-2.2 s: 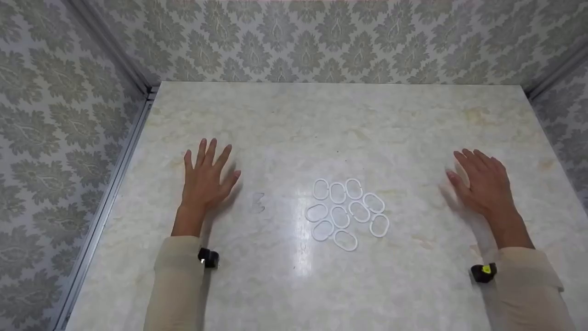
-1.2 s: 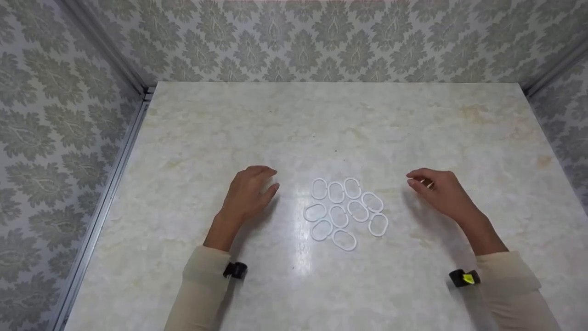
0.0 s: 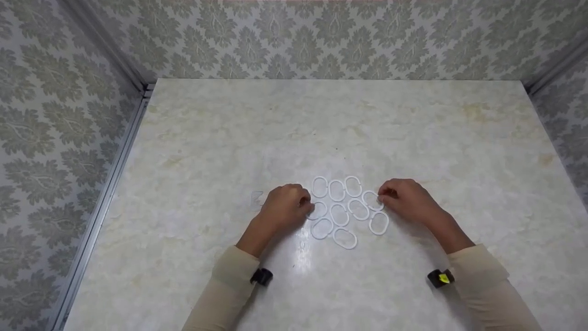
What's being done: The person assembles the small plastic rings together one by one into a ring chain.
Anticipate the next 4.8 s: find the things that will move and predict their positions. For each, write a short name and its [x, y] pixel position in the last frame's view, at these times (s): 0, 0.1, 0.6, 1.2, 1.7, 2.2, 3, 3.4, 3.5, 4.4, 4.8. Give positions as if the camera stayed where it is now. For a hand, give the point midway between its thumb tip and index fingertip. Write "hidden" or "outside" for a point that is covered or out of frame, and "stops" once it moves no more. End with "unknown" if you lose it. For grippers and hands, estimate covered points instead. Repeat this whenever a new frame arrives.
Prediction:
white plastic ring: [316, 211] [316, 210] [312, 210] [310, 205] [308, 204] [308, 203] [313, 200] [316, 195] [317, 194] [330, 204] [333, 205]
white plastic ring: [372, 200] [372, 200] [375, 202] [376, 202] [377, 200] [377, 199] [374, 192] [368, 192] [367, 192] [356, 197] [352, 198]
left hand: [305, 201] [305, 202] [301, 200] [299, 196] [299, 195] [298, 197] [305, 195] [309, 196] [310, 195] [321, 206] [324, 206]
right hand: [374, 196] [374, 196] [374, 195] [374, 195] [376, 193] [375, 193] [369, 185] [363, 184] [362, 184] [353, 189] [347, 190]

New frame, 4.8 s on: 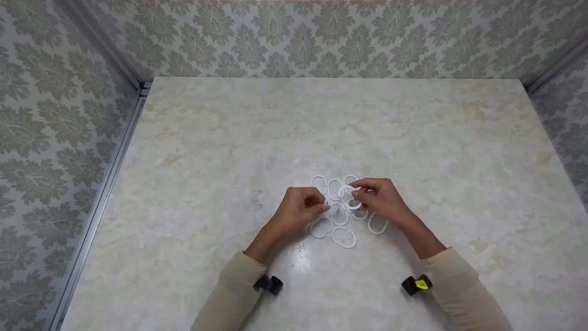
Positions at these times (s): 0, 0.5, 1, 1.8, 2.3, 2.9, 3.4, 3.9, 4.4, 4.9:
white plastic ring: [332, 204] [330, 205] [329, 206] [320, 208] [318, 206] [318, 210] [316, 212] [315, 212] [313, 212] hidden
white plastic ring: [351, 197] [344, 201] [347, 202] [340, 204] [336, 206] [334, 209] [332, 208] stops
left hand: [323, 205] [321, 206] [320, 206] [324, 204] [328, 207] [327, 212] [322, 217] stops
right hand: [346, 189] [339, 193] [342, 192] [335, 194] [331, 196] [328, 200] [331, 191] [328, 174] [337, 172] [342, 185]

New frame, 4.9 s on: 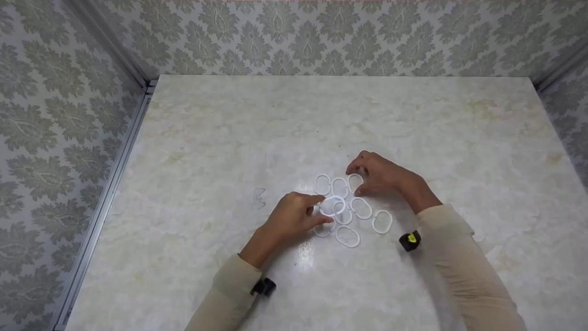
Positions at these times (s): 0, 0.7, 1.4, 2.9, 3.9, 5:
white plastic ring: [356, 184] [365, 179] [369, 182] [365, 185] [347, 201] [338, 201]
right hand: [346, 183] [354, 178] [359, 182] [362, 179] [348, 200] [340, 199]

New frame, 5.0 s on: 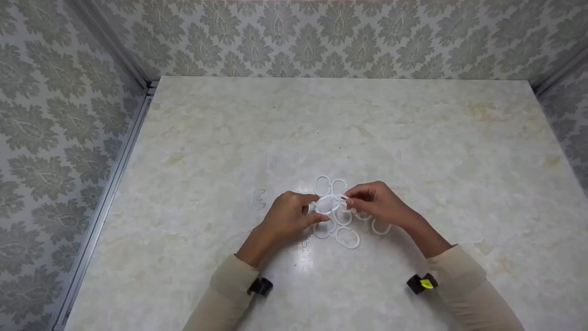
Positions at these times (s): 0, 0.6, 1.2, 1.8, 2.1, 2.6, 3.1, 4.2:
white plastic ring: [311, 209] [300, 209] [292, 211] hidden hidden hidden hidden hidden
white plastic ring: [326, 204] [314, 208] [307, 209] hidden hidden hidden hidden hidden
white plastic ring: [338, 201] [332, 198] [323, 202] stops
left hand: [319, 213] [305, 214] [291, 212] [313, 201] [312, 201] [311, 206] [314, 203] [311, 208]
right hand: [340, 200] [326, 190] [316, 190] [316, 188] [317, 187] [324, 171] [314, 177] [323, 172]

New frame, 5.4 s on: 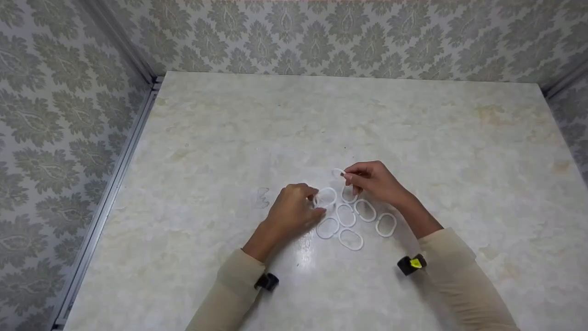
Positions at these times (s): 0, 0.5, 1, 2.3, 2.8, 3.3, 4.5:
white plastic ring: [341, 177] [340, 191] [334, 196] [337, 193] [338, 185] stops
left hand: [316, 203] [316, 204] [316, 204] [317, 205] [313, 206] [313, 201] [323, 181]
right hand: [339, 176] [340, 189] [336, 200] [335, 189] [333, 175] stops

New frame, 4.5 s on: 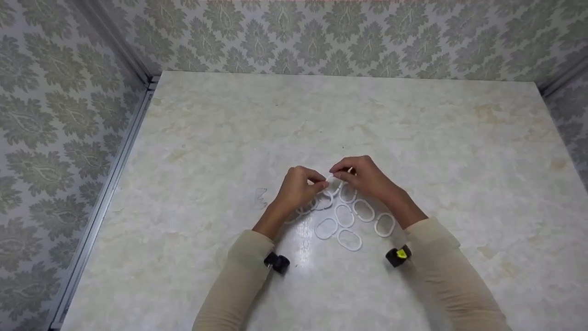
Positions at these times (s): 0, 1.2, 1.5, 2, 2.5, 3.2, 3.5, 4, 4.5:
white plastic ring: [348, 192] [355, 180] [356, 183] [354, 179] [347, 184] [345, 185] [341, 183] [354, 180] [357, 180]
right hand: [328, 172] [349, 172] [344, 177] [348, 171] [342, 176] [340, 176] [339, 176] [345, 170] [351, 172]

